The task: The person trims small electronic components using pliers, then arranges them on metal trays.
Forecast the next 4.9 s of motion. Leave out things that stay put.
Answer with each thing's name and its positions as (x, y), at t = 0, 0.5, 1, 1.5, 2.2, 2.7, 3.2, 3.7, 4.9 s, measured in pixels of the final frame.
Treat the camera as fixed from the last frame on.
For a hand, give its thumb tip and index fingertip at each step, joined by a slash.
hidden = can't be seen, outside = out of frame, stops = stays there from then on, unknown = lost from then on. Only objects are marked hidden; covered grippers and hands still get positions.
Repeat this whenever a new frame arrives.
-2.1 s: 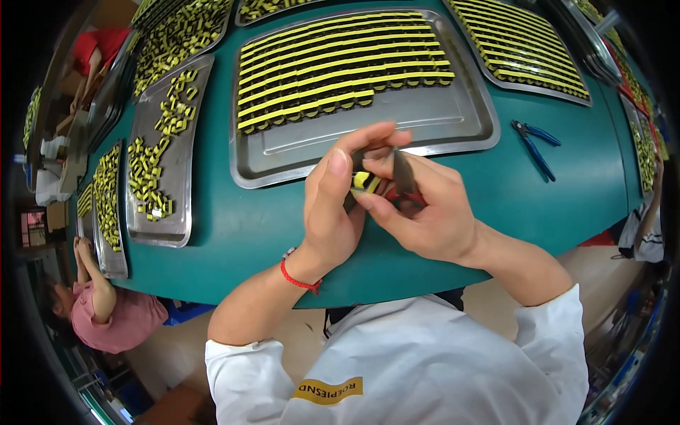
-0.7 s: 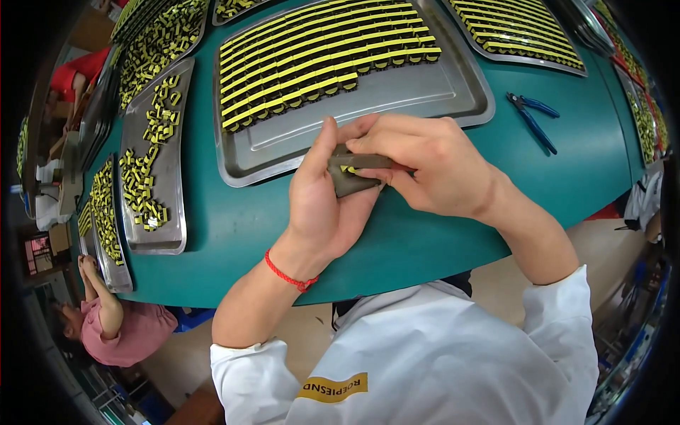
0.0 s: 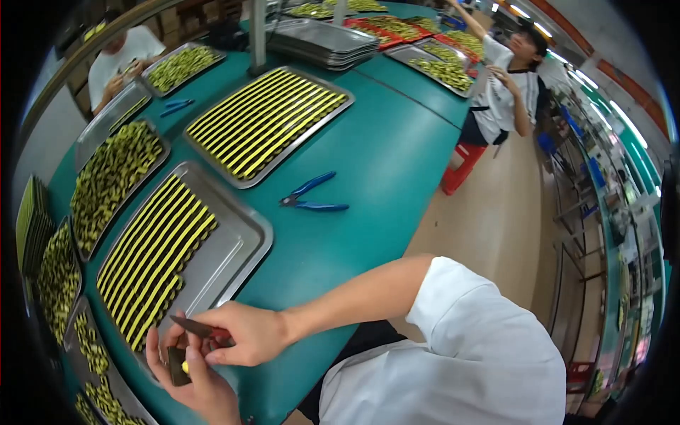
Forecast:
red-handled pliers: (208, 333) (233, 318) (237, 316) (238, 319) (184, 243) (198, 246) hidden hidden (283, 307)
gray square metal plate: (176, 367) (198, 356) (214, 342) (206, 346) (237, 345) (252, 344) (247, 346) (245, 349) (238, 357)
small yellow and black component: (186, 368) (203, 355) (210, 346) (216, 339) (168, 267) (204, 251) hidden hidden hidden
left hand: (188, 348)/(153, 323) (216, 332)/(157, 315) (225, 335)/(176, 290) (218, 341)/(176, 296) (261, 354)/(249, 330) (273, 355)/(262, 325) (276, 357)/(266, 342) (260, 351)/(248, 334) unknown
right hand: (213, 356)/(191, 338) (243, 356)/(218, 331) (233, 336)/(216, 321) (236, 345)/(219, 329) (178, 278)/(175, 257) (208, 254)/(207, 242) (203, 264)/(200, 255) (204, 289)/(208, 274) (487, 320)/(488, 266)

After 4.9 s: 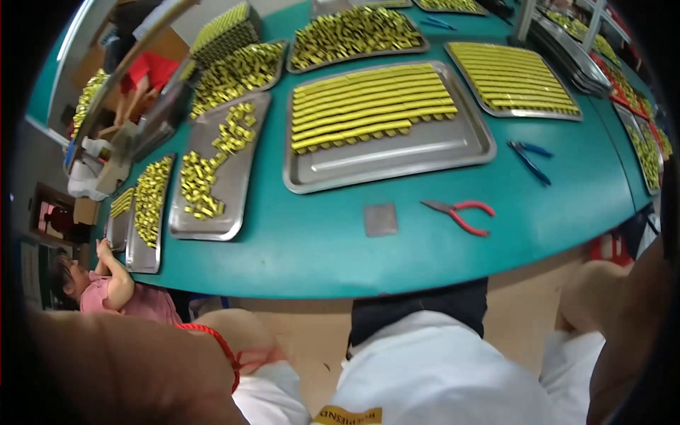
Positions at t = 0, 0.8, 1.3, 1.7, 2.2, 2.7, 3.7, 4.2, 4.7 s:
left hand: (170, 411)/(120, 368) (390, 333)/(398, 325) (406, 352)/(406, 347) (401, 341)/(397, 333) (387, 316)/(380, 320) (367, 311)/(357, 300) (416, 337)/(416, 325) (386, 315)/(384, 315) (183, 245)/(175, 226)
right hand: (615, 280)/(637, 220) (454, 326)/(449, 323) (457, 360)/(457, 358) (446, 338)/(445, 337) (441, 303)/(444, 300) (436, 364)/(434, 359) (430, 334)/(420, 324) (455, 315)/(447, 305) (498, 360)/(499, 358)

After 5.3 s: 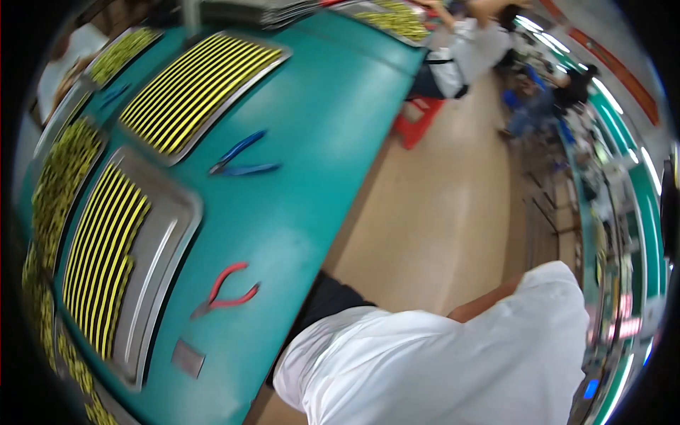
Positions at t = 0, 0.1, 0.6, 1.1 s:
black waist pouch with strap: hidden hidden (432, 311) (429, 258)
left hand: (204, 411)/(189, 400) (213, 383)/(201, 370) outside outside
right hand: (453, 331)/(459, 331) (466, 328)/(468, 328) (452, 326)/(459, 322) (461, 254)/(461, 251)

